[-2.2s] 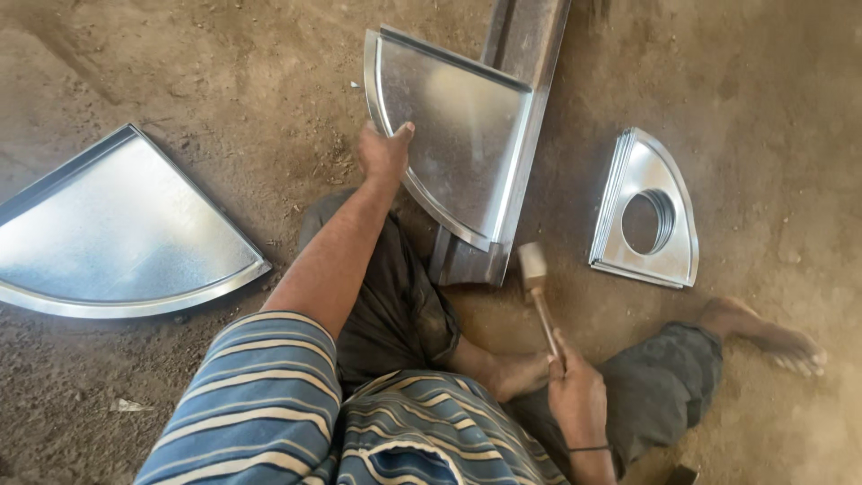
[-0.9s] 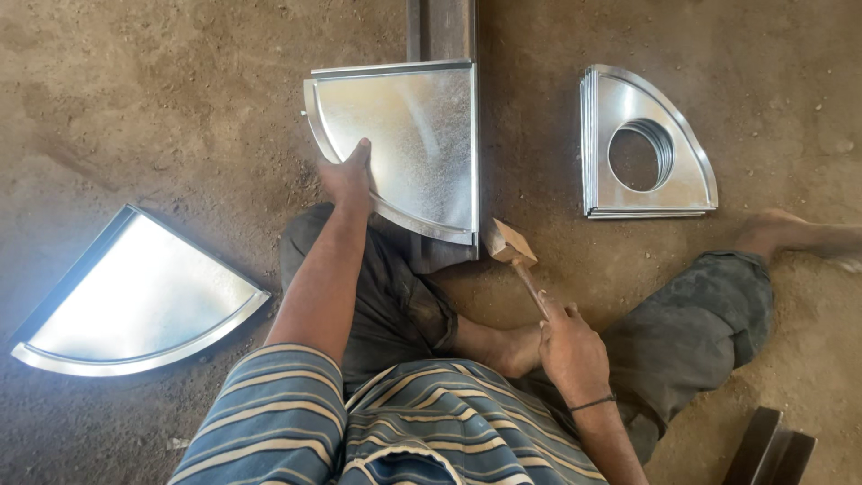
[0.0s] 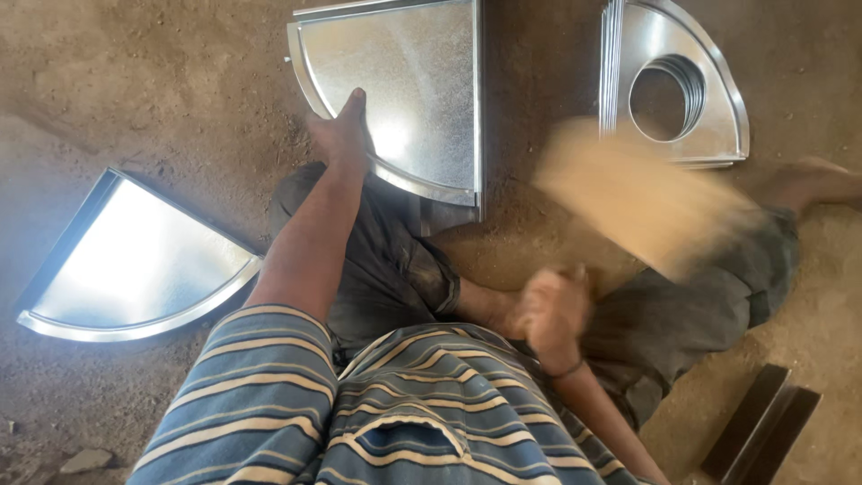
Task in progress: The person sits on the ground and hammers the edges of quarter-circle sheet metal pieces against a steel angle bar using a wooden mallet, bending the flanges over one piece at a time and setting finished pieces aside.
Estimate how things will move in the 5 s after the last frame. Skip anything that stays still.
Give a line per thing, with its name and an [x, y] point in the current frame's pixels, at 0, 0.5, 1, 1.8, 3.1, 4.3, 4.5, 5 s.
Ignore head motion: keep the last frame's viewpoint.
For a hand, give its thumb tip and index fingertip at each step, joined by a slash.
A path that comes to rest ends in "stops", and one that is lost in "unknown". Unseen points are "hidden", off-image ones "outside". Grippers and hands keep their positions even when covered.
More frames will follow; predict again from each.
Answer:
wooden mallet: [640, 209] [552, 170] [690, 162] [539, 133] [544, 60] outside outside [679, 20]
right hand: [575, 276]/[561, 279] [560, 254]/[542, 278] [588, 243]/[558, 262] [568, 208]/[555, 229] [588, 136]/[565, 167] [608, 50]/[575, 86] [582, 79]/[561, 118] [600, 130]/[570, 151]

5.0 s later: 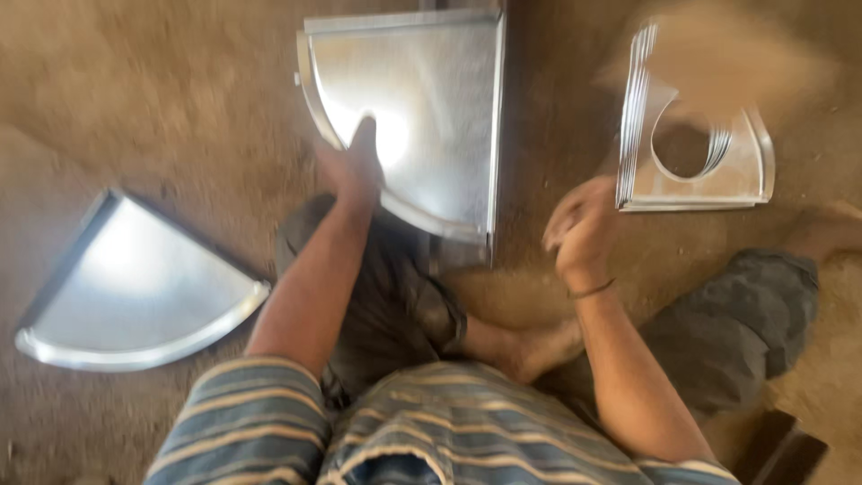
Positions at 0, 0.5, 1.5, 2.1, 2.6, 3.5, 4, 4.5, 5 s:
wooden mallet: [714, 74] [631, 124] [669, 213] [595, 238] [667, 232] [554, 156] [623, 141] [565, 146] [578, 213]
quarter-circle sheet metal piece: [415, 115] [413, 117] [413, 117] [411, 115] [412, 117] [413, 115] [422, 138] [422, 136] [410, 111]
left hand: [371, 117]/[325, 123] [369, 117]/[328, 114] [368, 118]/[327, 124] [365, 118]/[329, 113] [367, 115]/[333, 122] [366, 119]/[324, 124] [366, 120]/[324, 121] [366, 119]/[331, 123] [366, 122]/[342, 110]
right hand: [621, 178]/[588, 194] [587, 226]/[562, 248] [587, 290]/[561, 309] [544, 311]/[541, 327] [588, 222]/[569, 237] [588, 231]/[564, 252] [595, 173]/[570, 197] [580, 226]/[562, 249] [543, 276]/[539, 294]

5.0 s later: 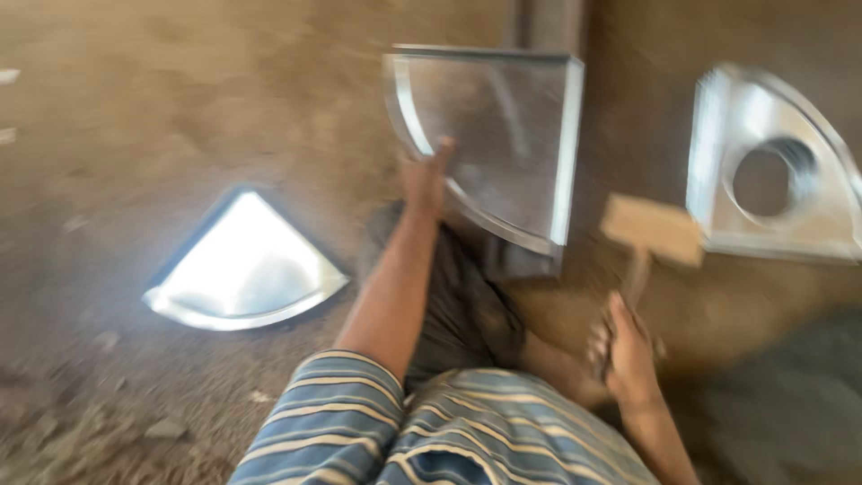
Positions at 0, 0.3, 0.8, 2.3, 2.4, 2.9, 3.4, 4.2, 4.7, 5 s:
wooden mallet: [649, 240] [637, 274] [634, 272] [833, 324] [831, 344] [633, 203] [745, 157] [787, 226] [681, 243] [679, 233]
left hand: [452, 144]/[432, 135] [480, 198]/[478, 180] [440, 114]/[407, 102] [466, 146]/[448, 76] [467, 145]/[446, 77] [464, 145]/[446, 75] [463, 146]/[444, 77] [458, 150]/[431, 82] [457, 106]/[421, 111] [471, 120]/[433, 112]
right hand: [610, 301]/[605, 319] [579, 299]/[576, 311] [575, 298]/[575, 306] [757, 342]/[703, 331] [717, 324]/[678, 320] [639, 271]/[614, 300] [677, 253]/[645, 270] [732, 238]/[682, 254] [624, 306]/[618, 325] [622, 299]/[618, 315]

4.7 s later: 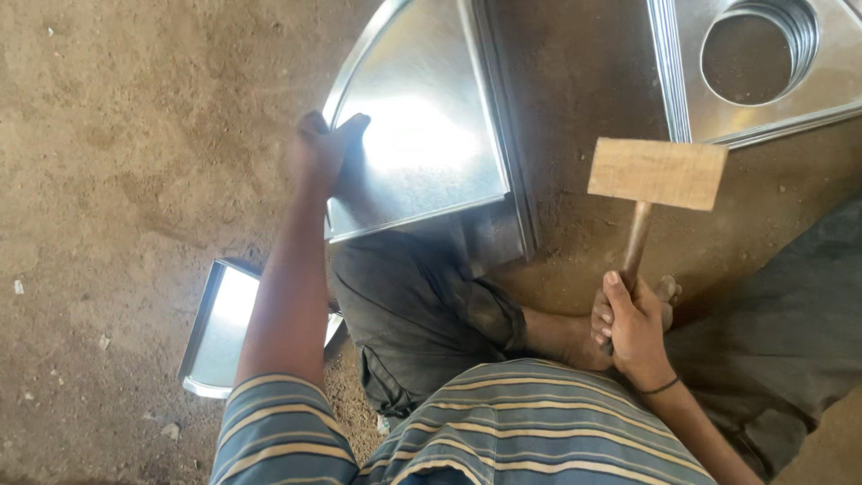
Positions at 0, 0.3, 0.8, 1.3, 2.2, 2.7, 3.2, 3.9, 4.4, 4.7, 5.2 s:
wooden mallet: [653, 185] [645, 176] outside outside [589, 24] [616, 20] [543, 92] [590, 122] [676, 173] [662, 168] [620, 71]
left hand: [365, 122]/[333, 139] [386, 130]/[349, 132] [389, 132]/[341, 112] [389, 122]/[347, 108] [390, 136]/[343, 115] [388, 133]/[346, 118] [387, 135]/[342, 117] [385, 140]/[340, 120] [385, 134]/[332, 111] [385, 143]/[337, 124] [385, 142]/[346, 132]
right hand: [610, 273]/[610, 294] [604, 269]/[606, 285] [628, 32]/[589, 65] [587, 34]/[574, 71] [594, 117]/[586, 155] [603, 142]/[594, 180] [606, 168]/[592, 205] [597, 216]/[584, 242] [630, 248]/[607, 272] [607, 248]/[591, 265] [606, 172]/[589, 205]

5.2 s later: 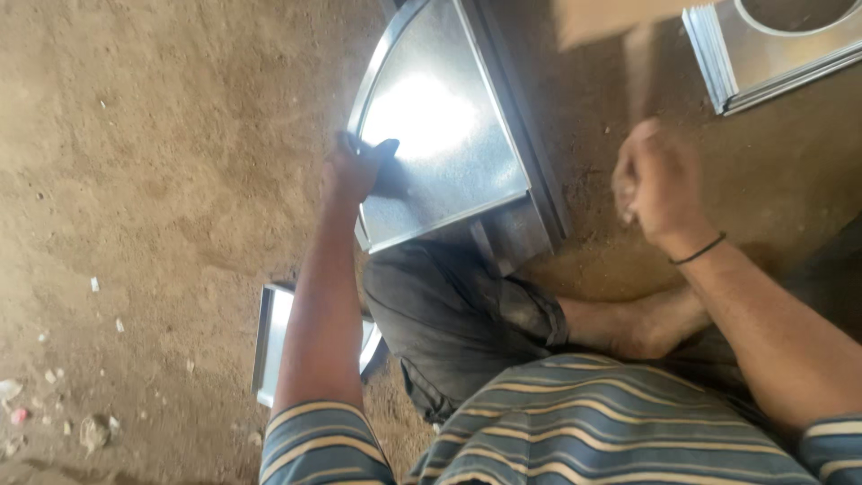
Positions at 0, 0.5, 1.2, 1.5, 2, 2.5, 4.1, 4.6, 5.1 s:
wooden mallet: [636, 19] [526, 23] outside outside [579, 77] [687, 175] hidden hidden [643, 145]
quarter-circle sheet metal piece: [434, 135] [431, 130] [434, 118] [436, 118] [433, 133] [854, 15] [592, 172] [554, 149] [678, 55]
left hand: [393, 147]/[355, 144] [391, 146]/[355, 144] [392, 145]/[354, 141] [393, 147]/[359, 145] [382, 145]/[352, 145] outside [607, 98]/[599, 110] [628, 106]/[572, 136] [674, 30]/[657, 63]
right hand: [635, 140]/[622, 180] [614, 95]/[596, 139] [575, 36]/[573, 89] [568, 7]/[563, 63] [598, 183]/[605, 210] [633, 265]/[644, 281] [619, 227]/[647, 235] unknown

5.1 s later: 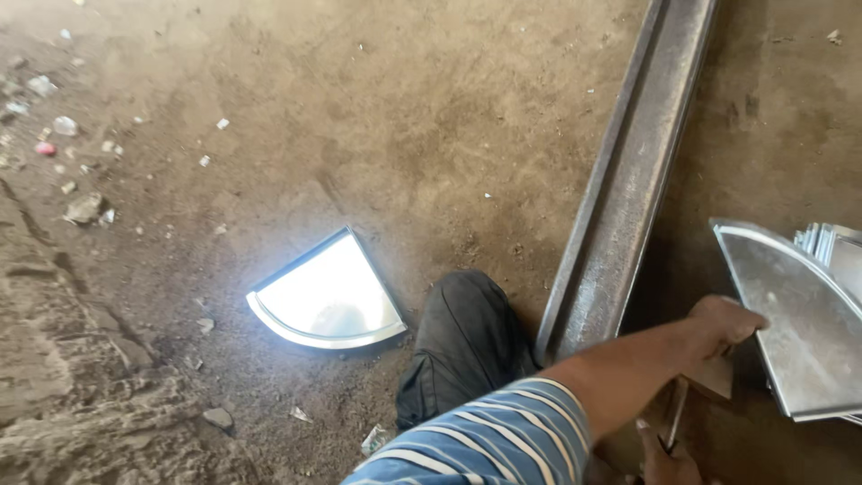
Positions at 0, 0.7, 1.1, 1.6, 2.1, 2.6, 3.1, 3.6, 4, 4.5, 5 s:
wooden mallet: [700, 377] [701, 375] [700, 375] [699, 374] [691, 377] [694, 389] [693, 393] [705, 395] stops
quarter-circle sheet metal piece: [801, 323] [450, 150] [435, 241] stops
quarter-circle sheet metal piece: [330, 296] [330, 296] [330, 296] [330, 296] [330, 296] [342, 302] [335, 298] [517, 350] [564, 339] [558, 312] [602, 307]
left hand: [792, 314]/[759, 328] [432, 170]/[437, 179] [430, 228]/[404, 203] [391, 304]/[367, 295] [334, 306]/[321, 312] [337, 326]/[348, 324] [318, 315]/[333, 312] [429, 318]/[432, 312] [406, 330]/[459, 273] [557, 388]/[528, 344] [631, 368]/[611, 318]

